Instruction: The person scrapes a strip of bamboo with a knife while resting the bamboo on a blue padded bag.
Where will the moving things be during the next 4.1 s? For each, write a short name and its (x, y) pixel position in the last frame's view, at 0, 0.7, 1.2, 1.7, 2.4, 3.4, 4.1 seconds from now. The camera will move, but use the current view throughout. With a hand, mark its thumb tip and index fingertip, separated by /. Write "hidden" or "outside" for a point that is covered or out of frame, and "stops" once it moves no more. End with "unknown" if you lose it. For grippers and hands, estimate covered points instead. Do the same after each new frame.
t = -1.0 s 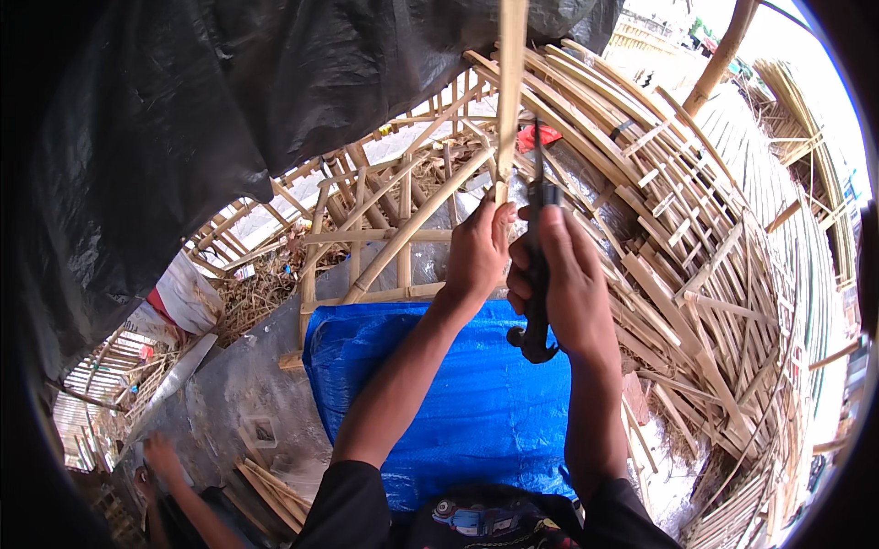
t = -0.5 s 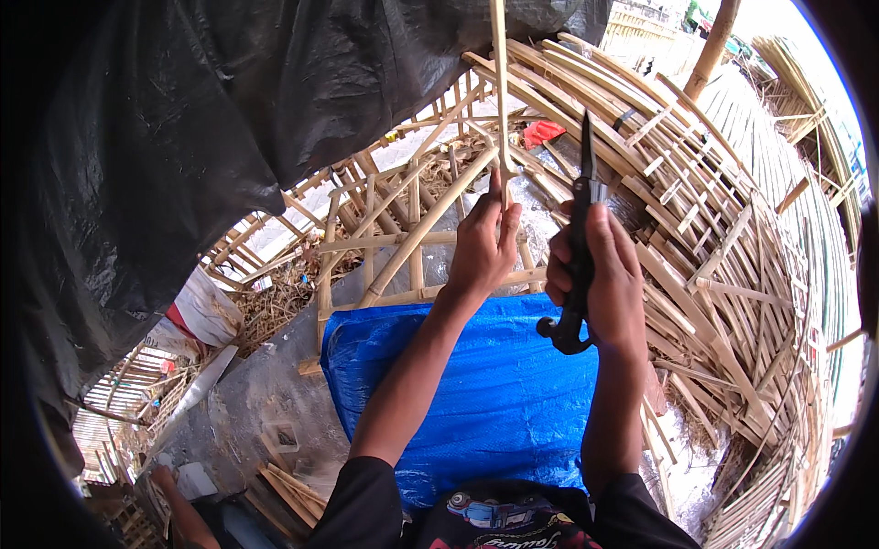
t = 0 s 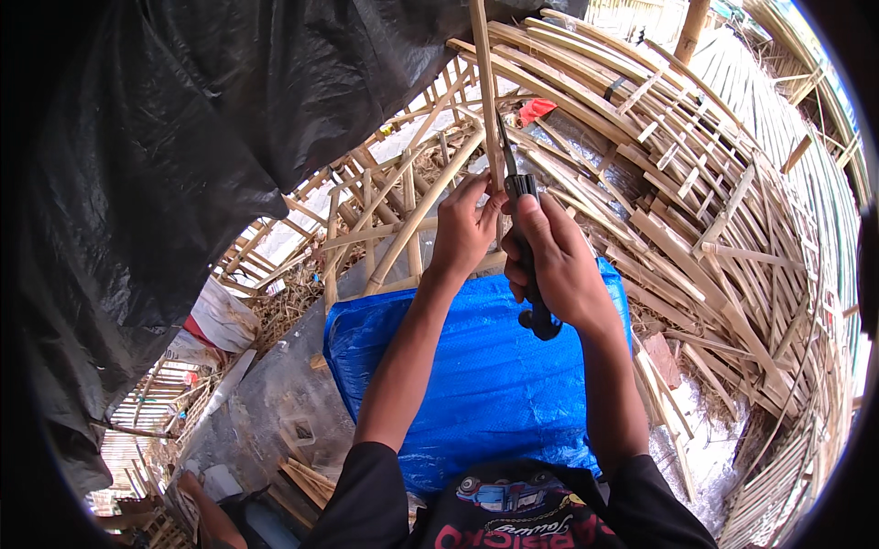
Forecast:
long pale bamboo strip: (488, 93) (458, 111) (469, 157) (466, 179) (482, 212) (472, 203) (474, 210)
black-handled knife: (521, 203) (495, 217) (482, 228) (481, 241) (539, 231) (508, 227) (611, 175)
right hand: (530, 197)/(512, 220) (494, 228)/(504, 249) (479, 247)/(490, 265) (482, 262)/(498, 280) (542, 256)/(532, 283) (503, 254)/(507, 277) (604, 197)/(588, 224)

